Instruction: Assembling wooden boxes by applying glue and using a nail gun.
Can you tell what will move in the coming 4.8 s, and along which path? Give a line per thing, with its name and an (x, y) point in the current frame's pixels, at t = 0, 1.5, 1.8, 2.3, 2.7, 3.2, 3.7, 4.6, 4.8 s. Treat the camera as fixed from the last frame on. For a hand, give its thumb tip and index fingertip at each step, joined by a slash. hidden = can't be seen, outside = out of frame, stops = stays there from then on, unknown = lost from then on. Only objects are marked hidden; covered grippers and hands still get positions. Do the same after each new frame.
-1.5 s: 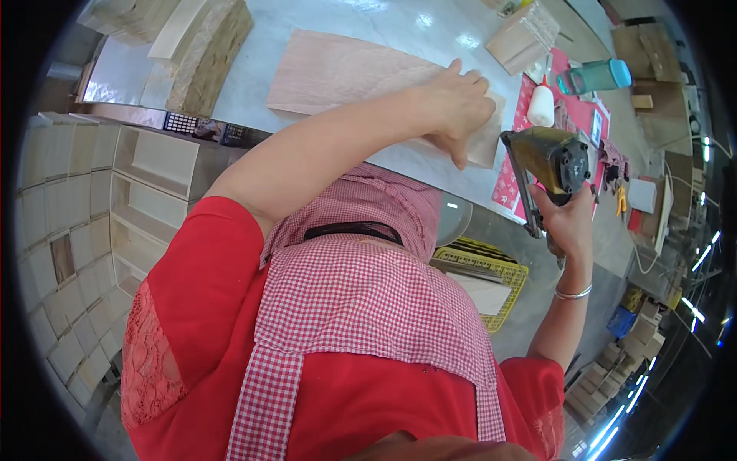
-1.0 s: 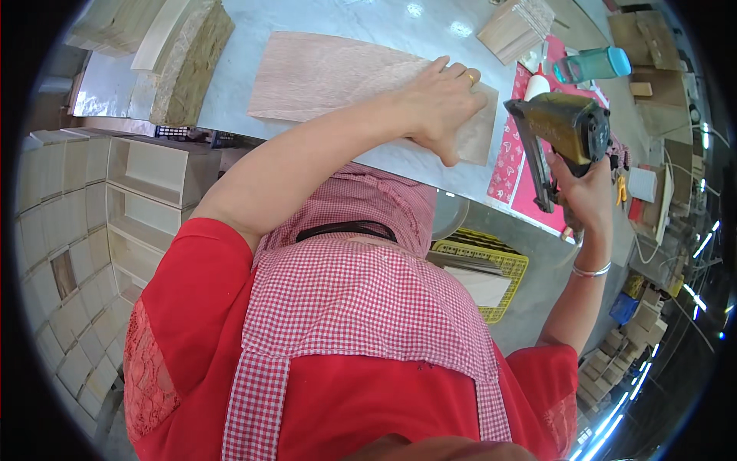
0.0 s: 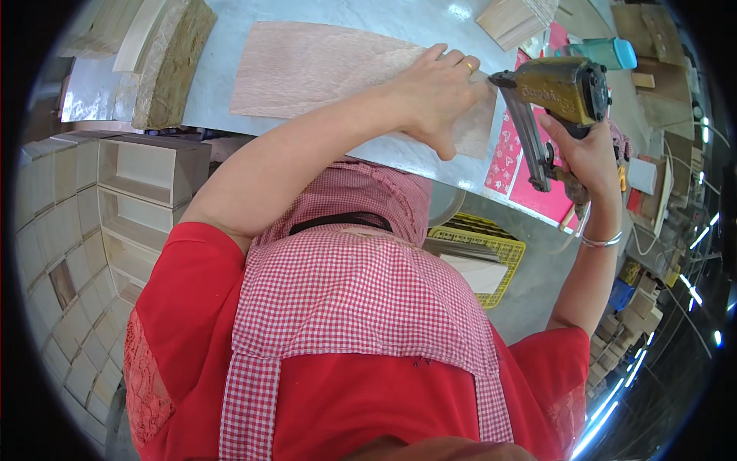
pneumatic nail gun: (557, 101) (552, 149) (553, 143) (551, 135) (561, 169) (569, 174) (570, 170) (519, 167) (516, 169)
rectangular wooden box: (363, 81) (364, 83) (365, 84) (363, 84) (361, 86) (405, 81) (408, 82) (381, 87) (384, 85)
left hand: (441, 141)/(472, 91) (237, 81)/(225, 76) (237, 81)/(224, 75) (237, 81)/(224, 75) (290, 103)/(278, 49) (335, 117)/(328, 70) (349, 122)/(342, 58) (291, 156)/(262, 46) (301, 147)/(276, 46)
right hand: (541, 119)/(550, 119) (538, 168)/(547, 146) (538, 162)/(546, 141) (541, 156)/(547, 140) (542, 190)/(553, 170) (548, 188)/(554, 182) (546, 180)/(554, 177) (487, 185)/(496, 184) (485, 187)/(495, 183)

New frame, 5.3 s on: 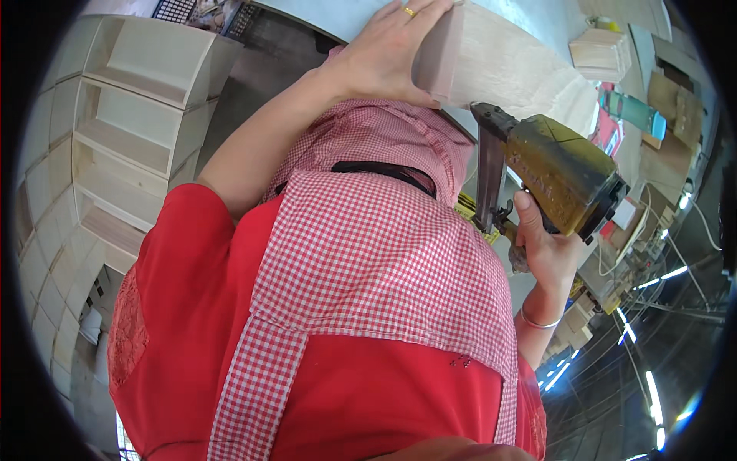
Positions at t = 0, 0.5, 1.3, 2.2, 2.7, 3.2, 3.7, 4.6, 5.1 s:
pneumatic nail gun: (553, 175) (545, 184) (564, 110) (617, 197) (579, 174) (570, 157) hidden hidden (581, 181)
rectangular wooden box: (504, 75) (510, 77) (496, 56) (496, 40) outside outside (124, 315) (135, 244) (126, 248)
left hand: (445, 106)/outside (445, 108)/outside (435, 100)/(454, 6) (372, 46)/(374, 40) (346, 48)/(346, 49) (337, 32)/outside (147, 315)/(140, 315) (152, 245)/(146, 248) (121, 264)/(120, 273)
right hand: (518, 195)/(537, 177) (502, 203)/(520, 186) (533, 137)/(547, 129) (603, 202)/(608, 198) (562, 187)/(581, 183) (561, 162)/(572, 164) (565, 148)/(581, 146) (583, 157)/(597, 153) (573, 60)/(603, 90)

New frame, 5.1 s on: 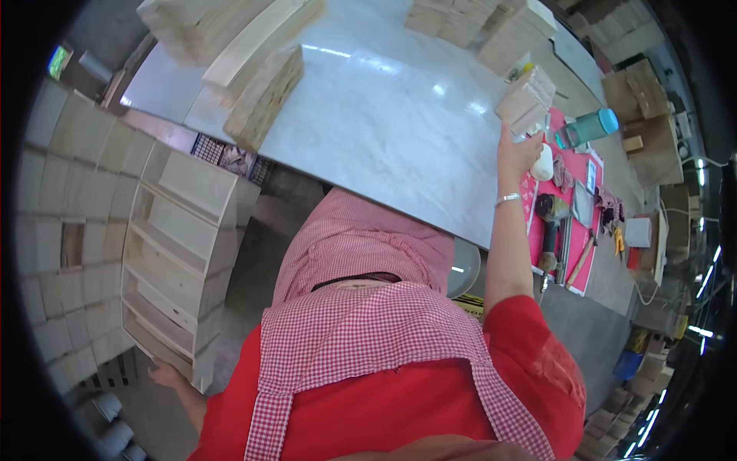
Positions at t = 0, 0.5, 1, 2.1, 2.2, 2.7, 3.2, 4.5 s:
rectangular wooden box: (159, 343) (140, 337) hidden hidden hidden hidden hidden hidden
long wooden side plank: (259, 37) (259, 37) (272, 27) (307, 116) (307, 116) (353, 138) (358, 133) (359, 136)
small wooden end piece: hidden hidden (514, 185) (476, 194) (469, 196) (430, 166) stops
left hand: (151, 355)/(149, 364) (197, 141)/(190, 126) (260, 52)/(236, 50) (365, 167)/(386, 113) (374, 168)/(396, 115) (421, 190)/(441, 132) (416, 189)/(442, 139) (414, 187)/(435, 135)
right hand: (505, 122)/(542, 130) (510, 109)/(539, 124) (492, 185)/(518, 172) (468, 191)/(478, 194) (460, 194)/(468, 194) (408, 182)/(438, 156) (399, 179)/(433, 152) (403, 211)/(431, 181)

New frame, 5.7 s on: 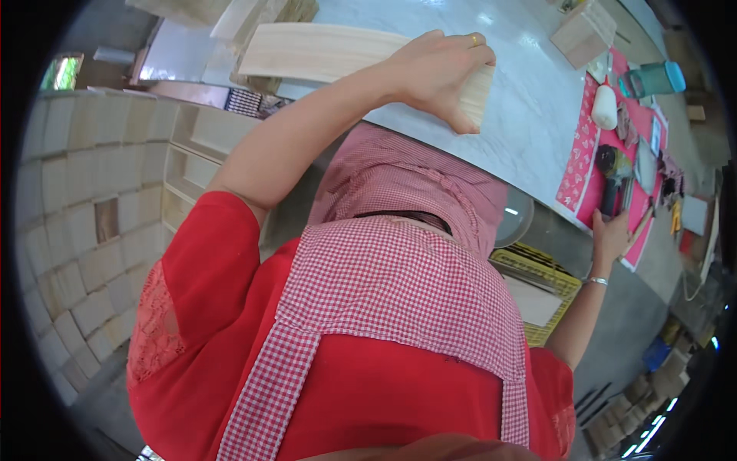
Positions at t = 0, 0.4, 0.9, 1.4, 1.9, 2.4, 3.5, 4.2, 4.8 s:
pneumatic nail gun: (614, 173) (635, 178) (588, 157) (613, 171) (610, 197) (610, 197) (610, 197) (610, 188) (607, 167)
long wooden side plank: (368, 58) (377, 51) (386, 51) (379, 55) (370, 57) (375, 58) (378, 58) (373, 51) (380, 49)
small wooden end piece: hidden (468, 128) (470, 127) (466, 130) (477, 118) (488, 106) (484, 106) (465, 130) (468, 128)
right hand: (601, 211)/(624, 207) (621, 198)/(629, 199) (578, 188)/(593, 152) (602, 205)/(621, 185) (574, 175)/(591, 165) (472, 132)/(483, 121) (433, 141)/(496, 99) (597, 210)/(617, 202) (595, 190)/(609, 165)

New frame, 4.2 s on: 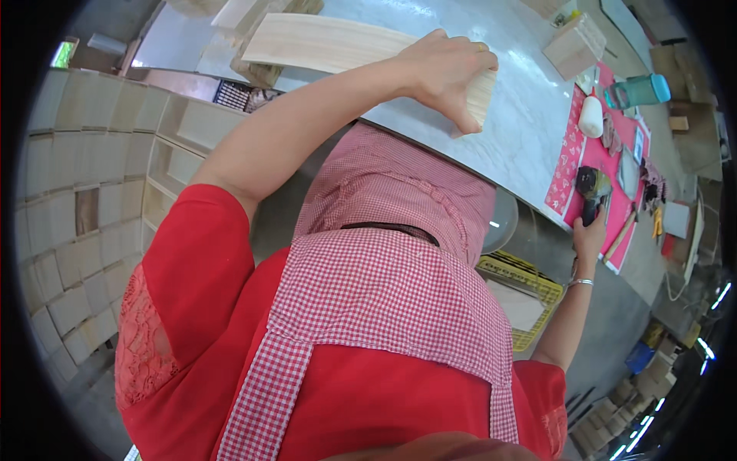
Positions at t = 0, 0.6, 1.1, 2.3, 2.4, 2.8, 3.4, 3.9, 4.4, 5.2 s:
pneumatic nail gun: (592, 191) (595, 166) (573, 142) (572, 85) (571, 83) (614, 135) (593, 192) (601, 195) stops
long wooden side plank: (371, 51) (377, 51) (382, 54) (373, 63) (372, 62) (374, 64) (444, 38) (432, 90) (428, 88) (430, 74)
small wooden end piece: hidden hidden hidden hidden hidden hidden hidden hidden (555, 130) (520, 142)
left hand: (467, 124)/(487, 67) (468, 126)/(490, 70) (474, 128)/(481, 76) (471, 133)/(473, 76) (470, 132)/(473, 76) (455, 93)/(443, 49) (404, 10)/(407, 14) (377, 96)/(381, 94) (416, 155)/(421, 147) (494, 152)/(527, 102)
right hand: (580, 213)/(600, 205) (584, 188)/(596, 165) (564, 173)/(578, 143) (569, 117)/(578, 94) (568, 116)/(578, 94) (603, 164)/(613, 149) (584, 211)/(603, 198) (548, 49)/(592, 80) (544, 124)/(563, 115) (505, 152)/(530, 134)

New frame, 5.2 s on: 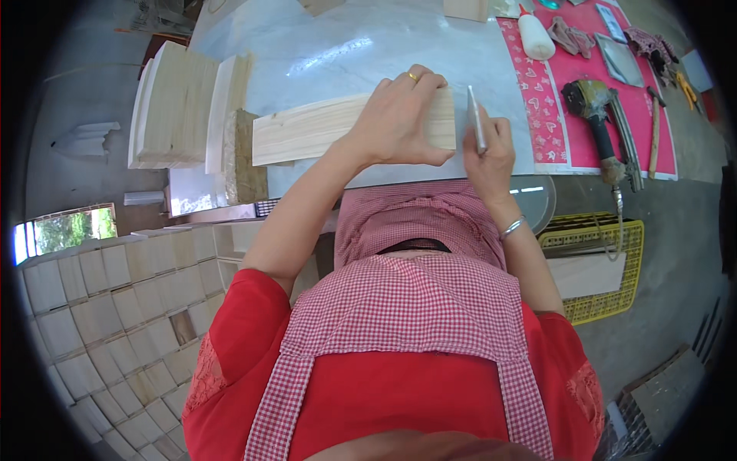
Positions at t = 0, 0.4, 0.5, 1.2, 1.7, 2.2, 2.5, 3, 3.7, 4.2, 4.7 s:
pneumatic nail gun: (594, 112) (594, 112) (594, 112) (594, 112) (594, 112) (594, 112) (594, 112) (594, 112) (594, 105) (622, 102) (575, 121)
long wooden side plank: (352, 127) (347, 126) (350, 125) (357, 123) (357, 124) (359, 124) (359, 123) (357, 123) (360, 117) (366, 102) (366, 102)
small wooden end piece: (476, 120) (455, 119) (453, 119) (458, 121) (458, 123) (460, 118) (460, 119) (459, 119) (464, 136) (466, 147) (463, 144)
left hand: (444, 152)/(442, 86) (438, 150)/(438, 82) (440, 150)/(441, 80) (447, 149)/(448, 81) (447, 150)/(446, 82) (448, 150)/(447, 82) (448, 150)/(446, 82) (451, 148)/(447, 81) (462, 142)/(457, 77) (468, 138)/(465, 73) (469, 136)/(459, 83)
right hand: (471, 139)/(478, 106) (444, 143)/(462, 100) (443, 144)/(462, 100) (442, 144)/(460, 102) (443, 143)/(460, 102) (445, 146)/(463, 85) (450, 187)/(463, 134) (450, 183)/(462, 136) (598, 129)/(615, 109) (612, 125)/(622, 110) (564, 161)/(566, 122)

